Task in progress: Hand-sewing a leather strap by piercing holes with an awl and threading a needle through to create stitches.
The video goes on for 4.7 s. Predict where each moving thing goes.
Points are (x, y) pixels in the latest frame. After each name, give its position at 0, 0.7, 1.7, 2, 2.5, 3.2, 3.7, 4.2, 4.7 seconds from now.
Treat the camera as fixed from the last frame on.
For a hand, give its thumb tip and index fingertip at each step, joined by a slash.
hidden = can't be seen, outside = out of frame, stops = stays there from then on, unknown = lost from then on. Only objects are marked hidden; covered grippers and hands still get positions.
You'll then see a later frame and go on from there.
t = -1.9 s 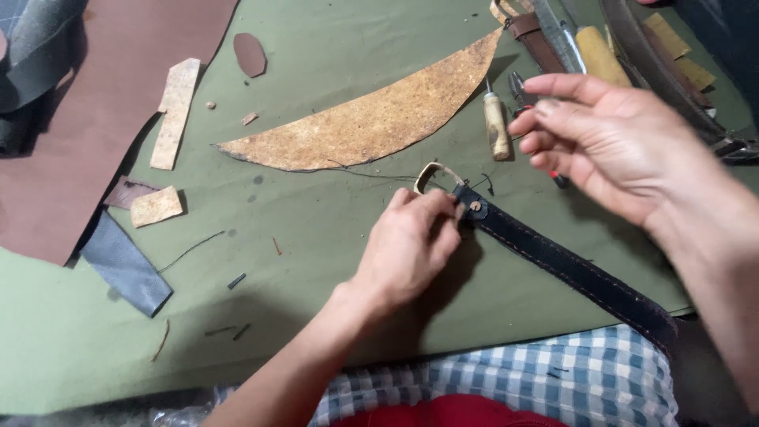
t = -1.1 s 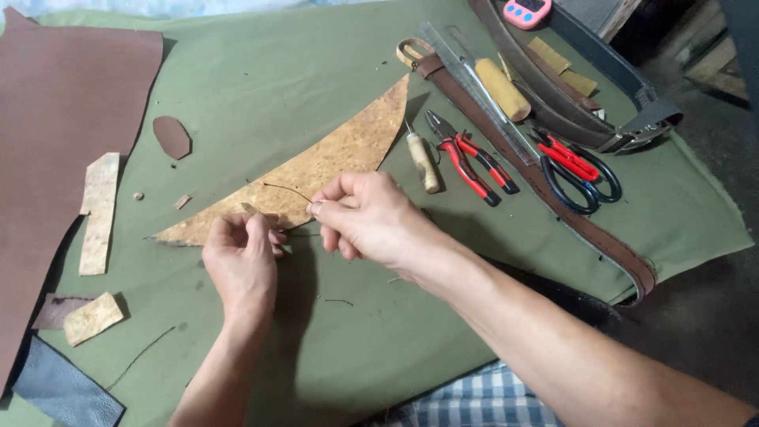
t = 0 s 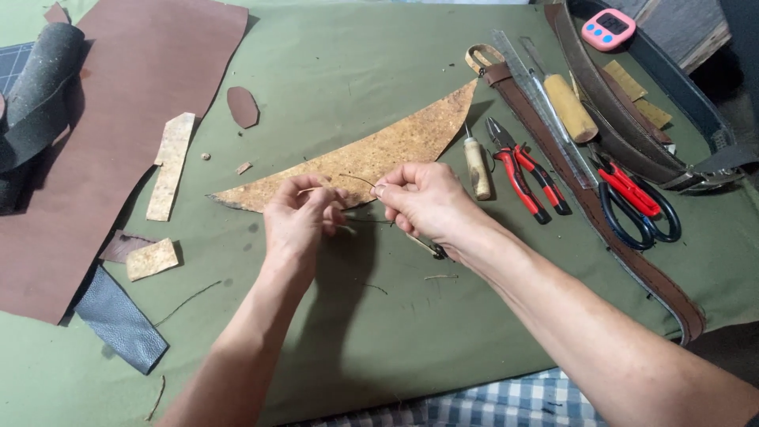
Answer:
wooden-handled awl: (476, 164) (476, 164) (476, 164) (476, 164) (476, 164) (476, 164) (468, 149) (472, 149) (478, 161)
black sewing thread: (362, 180) (357, 184) (374, 188) (372, 183) (406, 151) (391, 164) (348, 191) (342, 198) (344, 190)
thin sewing needle: (308, 190) (364, 195) hidden hidden hidden hidden hidden hidden hidden
left hand: (333, 191)/(326, 182) (373, 198)/(374, 192) (347, 183)/(348, 187) (365, 181)/(364, 173) (398, 142)/(390, 149) (358, 106)/(349, 132) (295, 160)/(288, 174) (284, 164)/(283, 179) (270, 143)/(276, 159)
right hand: (382, 193)/(378, 193) (377, 199)/(374, 200) (387, 179)/(381, 181) (380, 179)/(377, 183) (420, 152)/(414, 159) (433, 217)/(427, 210) (458, 168)/(474, 147) (465, 168)/(475, 155) (443, 143)/(447, 132)

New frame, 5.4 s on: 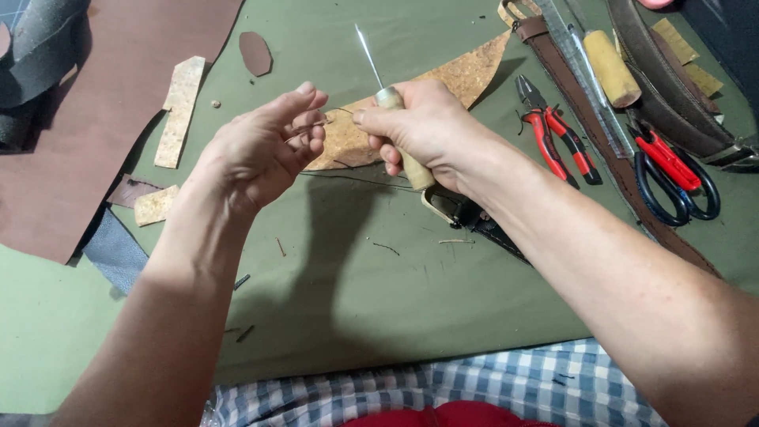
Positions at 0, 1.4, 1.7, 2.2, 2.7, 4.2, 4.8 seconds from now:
wooden-handled awl: (401, 133) (502, 115) (531, 101) (536, 95) (533, 96) (526, 100) (448, 141)
black sewing thread: (344, 110) (435, 96) (474, 134) (484, 136) (481, 138) (470, 137) (385, 130)
thin sewing needle: (308, 125) hidden (409, 170) (422, 181) hidden hidden hidden
left hand: (314, 94)/(320, 102) (409, 119)/(408, 117) (445, 167)/(442, 171) (443, 184)/(442, 185) (436, 176)/(442, 175) (437, 179)/(436, 191) (366, 144)/(369, 144)
right hand: (360, 127)/(358, 124) (446, 90)/(455, 95) (470, 63)/(486, 75) (475, 51)/(484, 65) (471, 55)/(483, 67) (465, 65)/(470, 74) (393, 119)/(381, 105)

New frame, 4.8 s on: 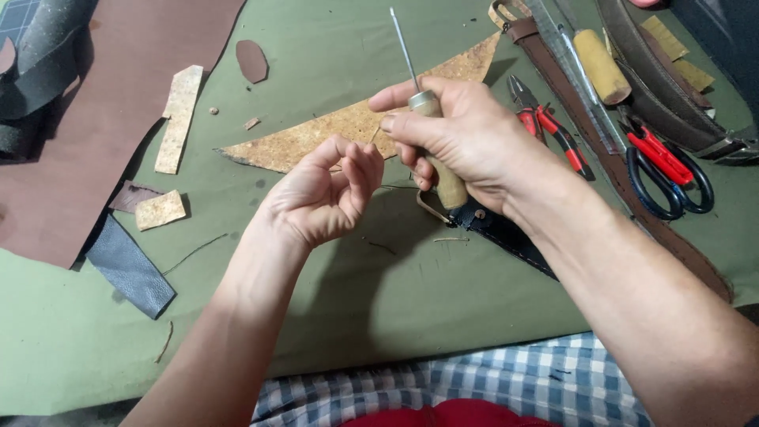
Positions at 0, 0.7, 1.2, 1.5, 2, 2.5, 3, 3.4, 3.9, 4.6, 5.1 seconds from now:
wooden-handled awl: (436, 142) (435, 140) (447, 124) (438, 136) (419, 142) (398, 160) (380, 180) (383, 193) (398, 209) (398, 215) (400, 193)
black sewing thread: (377, 133) (385, 126) (407, 101) (406, 113) (360, 117) (329, 101) (319, 85) (329, 79) (324, 100) (316, 161) (324, 105)
left hand: (359, 147)/(362, 147) (387, 130)/(385, 119) (360, 137)/(365, 129) (369, 133)/(384, 158) (354, 97)/(352, 103) (304, 74)/(301, 82) (301, 62)/(304, 75) (306, 60)/(303, 73) (303, 71)/(303, 86) (280, 153)/(280, 147) (324, 105)/(319, 94)
right hand: (383, 123)/(372, 109) (378, 108)/(388, 113) (399, 73)/(407, 73) (398, 90)/(414, 95) (378, 117)/(372, 82) (361, 84)/(330, 94) (321, 115)/(329, 131) (352, 144)/(329, 81) (355, 153)/(338, 101) (366, 169)/(342, 136) (362, 147)/(346, 88)

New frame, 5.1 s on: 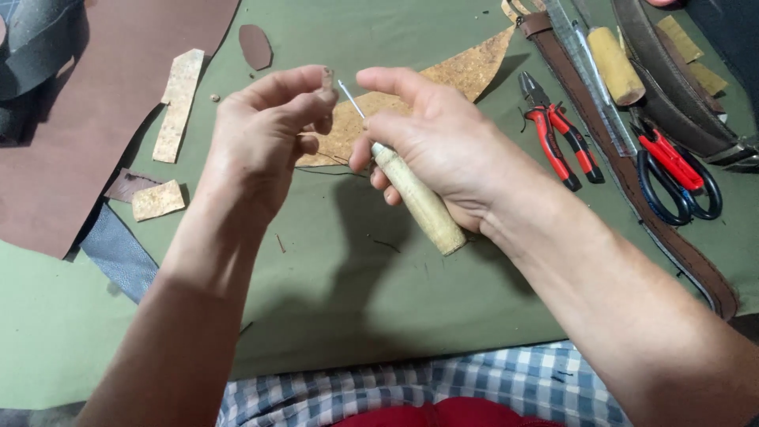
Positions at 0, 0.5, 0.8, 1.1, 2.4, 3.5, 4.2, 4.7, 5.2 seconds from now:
wooden-handled awl: (410, 190) (412, 187) (414, 190) (416, 194) (440, 211) (418, 213) (427, 216) (416, 222) (425, 237)
black sewing thread: (333, 95) (347, 89) (350, 93) (358, 94) (377, 121) (365, 120) (329, 161) (338, 163) (354, 113)
left hand: (333, 94)/(328, 83) (350, 104)/(350, 92) (351, 107)/(351, 94) (351, 107)/(357, 105) (364, 143)/(374, 132) (357, 132)/(365, 134) (322, 157)/(301, 145) (300, 147)/(303, 160) (332, 111)/(330, 129)
right hand: (374, 141)/(357, 78) (375, 131)/(352, 77) (375, 139)/(353, 80) (384, 141)/(359, 86) (390, 147)/(383, 120) (366, 137)/(371, 113) (377, 161)/(370, 128) (365, 167)/(360, 137) (372, 174)/(356, 97)

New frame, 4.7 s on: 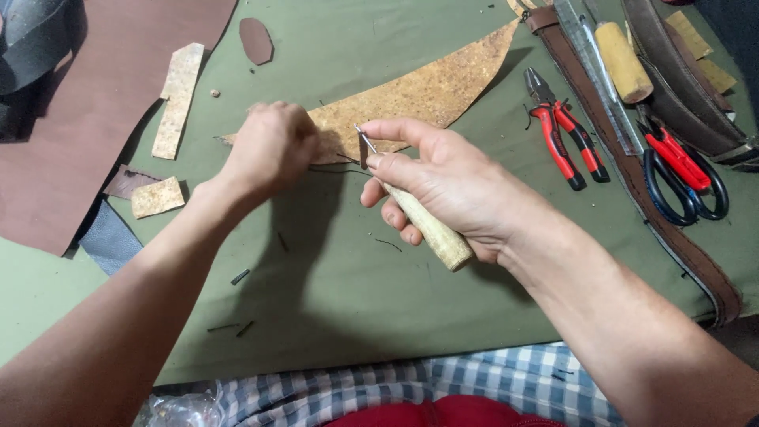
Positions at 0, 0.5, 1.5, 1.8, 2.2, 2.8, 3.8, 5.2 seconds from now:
wooden-handled awl: (421, 218) (430, 233) (419, 210) (430, 208) (453, 196) (471, 200) (458, 199) (459, 199)
black sewing thread: (342, 158) (359, 106) (345, 94) (358, 94) (379, 81) (390, 53) (395, 65) (382, 91)
left hand: (303, 141)/(306, 155) (336, 105)/(334, 123) (343, 109)/(350, 110) (358, 107)/(365, 123) (366, 98)/(379, 97) (336, 59)/(351, 42) (371, 84)/(373, 35) (380, 98)/(380, 108)
right hand: (370, 162)/(365, 131) (378, 169)/(361, 91) (366, 159)/(344, 85) (378, 149)/(359, 85) (404, 133)/(386, 69) (419, 134)/(391, 68) (414, 141)/(392, 87) (413, 136)/(382, 78)

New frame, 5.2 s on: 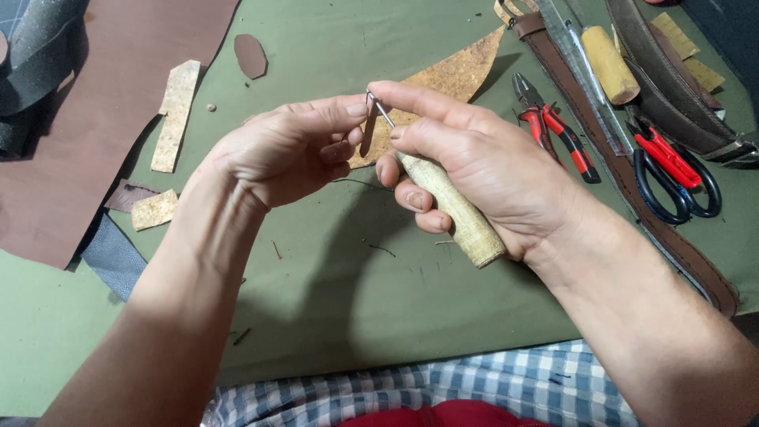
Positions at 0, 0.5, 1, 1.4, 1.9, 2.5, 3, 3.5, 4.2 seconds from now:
wooden-handled awl: (446, 202) (450, 207) (453, 212) (457, 214) (468, 224) (488, 244) hidden hidden (476, 225)
black sewing thread: (369, 100) (374, 105) (389, 98) (397, 100) (409, 115) (411, 135) (407, 133) (403, 147) (402, 147)
thin sewing needle: hidden hidden hidden hidden hidden (385, 127) (396, 133) (381, 133) (399, 141)
left hand: (367, 106)/(368, 115) (369, 111)/(339, 128) (382, 106)/(383, 114) (393, 109)/(391, 113) (400, 112)/(398, 123) (400, 129)/(398, 142) (389, 140)/(394, 139) (386, 143)/(391, 143) (392, 141)/(390, 154)
right hand: (397, 141)/(369, 87) (399, 150)/(381, 99) (416, 164)/(398, 138) (408, 128)/(397, 135) (411, 126)/(400, 133) (419, 144)/(406, 158) (425, 142)/(417, 142) (420, 149)/(409, 149) (415, 139)/(425, 144)

